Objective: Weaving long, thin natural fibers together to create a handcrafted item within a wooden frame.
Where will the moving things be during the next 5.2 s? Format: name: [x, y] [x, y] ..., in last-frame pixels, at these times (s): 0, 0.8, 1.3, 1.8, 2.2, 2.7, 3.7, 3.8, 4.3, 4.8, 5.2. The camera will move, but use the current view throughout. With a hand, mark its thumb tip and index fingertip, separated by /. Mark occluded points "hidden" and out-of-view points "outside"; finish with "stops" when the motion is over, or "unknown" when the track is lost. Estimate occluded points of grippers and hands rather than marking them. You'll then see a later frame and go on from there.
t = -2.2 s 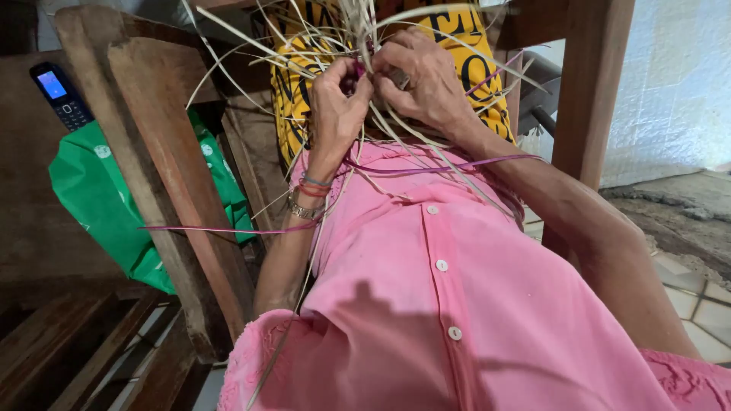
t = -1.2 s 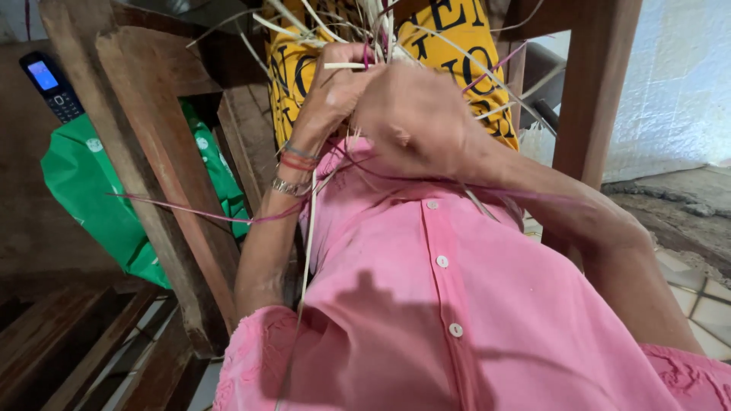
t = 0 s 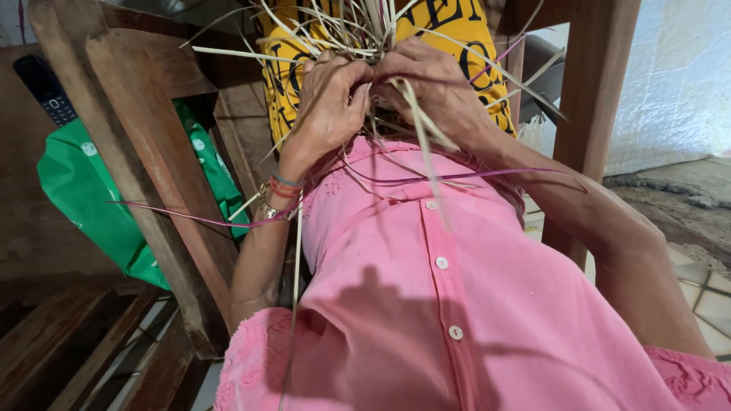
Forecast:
woven palm-strip piece with loose cream and magenta ends: [375, 69] [379, 69] [381, 67] outside [387, 9] outside [396, 11] [400, 11] outside [398, 14] [396, 16]
left hand: [365, 87]/[370, 84] [377, 82]/[375, 84] [385, 81]/[378, 93] [382, 16]/[395, 3] [388, 19]/[389, 20] [392, 17]/[390, 27] [386, 11]/[387, 16] [391, 13]/[388, 17] [381, 11]/[379, 23] [393, 14]/[377, 16] [398, 20]/[389, 32]
right hand: [376, 80]/[376, 80] [401, 91]/[382, 87] [381, 73]/[385, 66] [404, 10]/[393, 4] [399, 19]/[398, 6] outside [484, 14]/[481, 18] outside [402, 8]/[400, 5] [370, 75]/[369, 80] [360, 85]/[363, 90]

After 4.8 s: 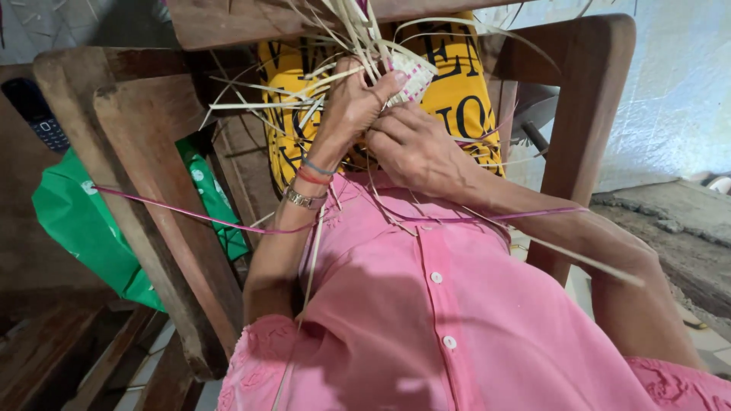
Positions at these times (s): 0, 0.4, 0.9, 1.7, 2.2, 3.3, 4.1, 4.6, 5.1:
woven palm-strip piece with loose cream and magenta ends: [402, 78] [401, 78] [387, 75] [378, 76] [383, 77] [388, 76] stops
left hand: [397, 73]/[380, 67] [401, 74]/[391, 81] [368, 89]/[364, 106] [372, 103]/[379, 95] [374, 87]/[377, 79] [383, 82]/[393, 77] [397, 86]/[394, 71] [387, 88]/[401, 84] [386, 77]/[377, 63]
right hand: [375, 139]/[374, 143] [365, 149]/[368, 154] [416, 94]/[393, 66] [378, 86]/[373, 82] [383, 97]/[388, 92] [390, 86]/[398, 85] [395, 67]/[397, 58] [402, 69]/[402, 67] [415, 102]/[418, 95]

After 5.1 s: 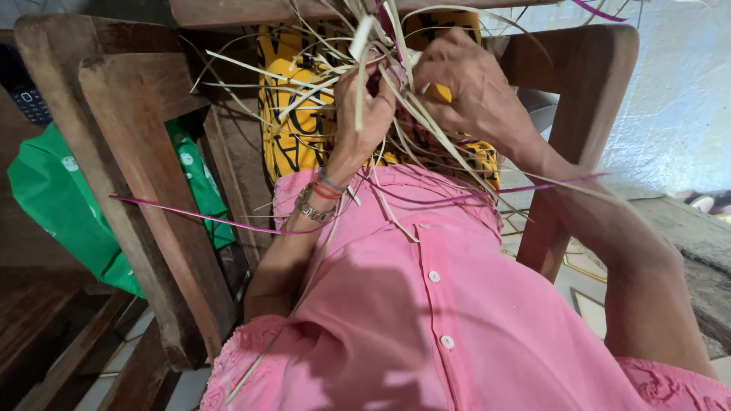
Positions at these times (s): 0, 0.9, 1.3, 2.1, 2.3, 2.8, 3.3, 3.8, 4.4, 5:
woven palm-strip piece with loose cream and magenta ends: [394, 69] [387, 55] [392, 56] [400, 72] [402, 80] [388, 83] [386, 85] [369, 103] [344, 117] [347, 106]
left hand: [388, 71]/[381, 57] [388, 74]/[385, 63] [387, 71]/[386, 62] [401, 68]/[377, 92] [401, 79]/[400, 80] [394, 91]/[397, 80] [385, 90]/[378, 103] [354, 109]/[354, 109] [333, 137]/[338, 135] [337, 127]/[348, 123]
right hand: [417, 98]/[421, 92] [402, 59]/[397, 43] [399, 61]/[394, 46] [382, 146]/[382, 146] [372, 163]/[385, 167] [392, 84]/[388, 8] [396, 113]/[392, 89] [391, 122]/[384, 96] [352, 137]/[344, 115] [356, 132]/[353, 130]

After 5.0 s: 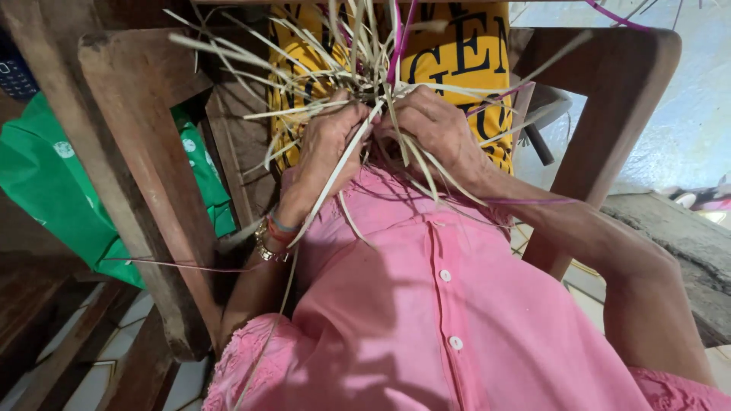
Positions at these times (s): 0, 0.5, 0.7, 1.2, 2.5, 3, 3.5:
woven palm-strip piece with loose cream and magenta ends: [379, 105] [381, 104] [380, 103] [387, 93] [393, 93] [402, 96] [405, 97]
left hand: [364, 126]/[377, 122] [378, 127]/[366, 134] [383, 134]/[374, 131] [394, 110]/[387, 112] [387, 101]/[395, 103] [390, 96]/[393, 103] [391, 101]/[392, 93]
right hand: [393, 136]/[384, 131] [395, 137]/[389, 140] [399, 120]/[390, 119] [396, 105]/[393, 100] [403, 107]/[408, 103] [487, 185]/[478, 187] [458, 164]/[466, 155]

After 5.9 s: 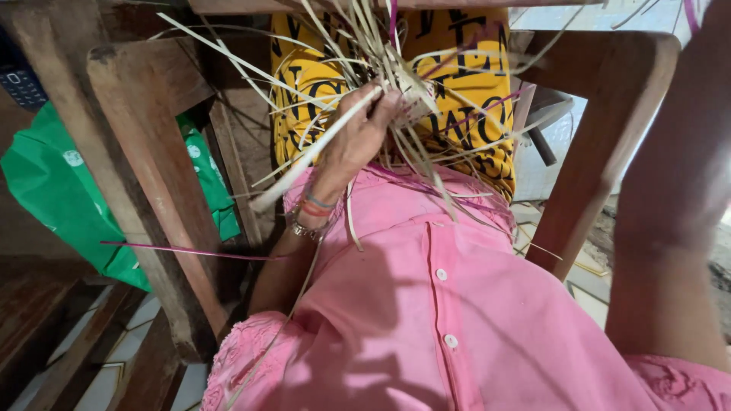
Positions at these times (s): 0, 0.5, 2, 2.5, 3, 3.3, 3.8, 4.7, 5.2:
woven palm-strip piece with loose cream and magenta ends: [405, 97] [408, 95] [405, 101] [394, 104] [382, 97] [379, 93] [386, 93] [401, 102] [392, 87]
long magenta fiber strip: hidden [540, 340] [487, 191] [486, 217] [589, 214] [590, 209] [592, 204] [550, 212] [548, 220]
left hand: [397, 99]/[399, 115] [395, 106]/[387, 109] [401, 100]/[393, 110] [376, 117]/[366, 103] [361, 117]/[371, 109] [368, 123]/[374, 101] [381, 107]/[389, 112] [392, 117]/[396, 105] [386, 108]/[395, 102]

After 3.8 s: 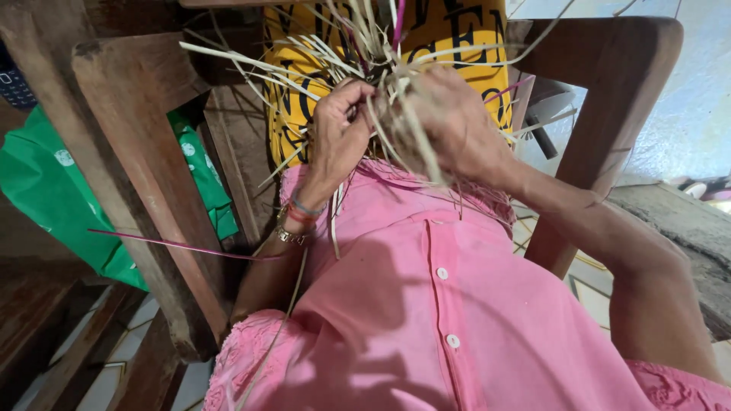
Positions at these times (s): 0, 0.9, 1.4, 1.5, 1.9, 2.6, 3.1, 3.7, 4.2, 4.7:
woven palm-strip piece with loose cream and magenta ends: [383, 89] [397, 98] [389, 83] [388, 82] [388, 80] [397, 81] [396, 78] [392, 89] [385, 74] [373, 69]
long magenta fiber strip: [594, 200] [550, 208] [548, 215] [548, 216] [547, 222] [556, 197] [532, 223] outside outside [476, 17]
left hand: [378, 103]/[386, 108] [390, 113]/[394, 101] [383, 104]/[392, 98] [385, 111]/[392, 99] [392, 100]/[391, 97] [393, 106]/[396, 93] [390, 100]/[393, 94] [393, 91]/[378, 95] [389, 88]/[379, 69] [385, 82]/[374, 67]
right hand: [397, 116]/[401, 107] [410, 98]/[403, 98] [393, 97]/[403, 86] [388, 100]/[396, 87] [412, 104]/[411, 99] [410, 93]/[406, 83] [410, 95]/[420, 94] outside/[522, 98] [389, 79]/[386, 63] [375, 73]/[382, 68]

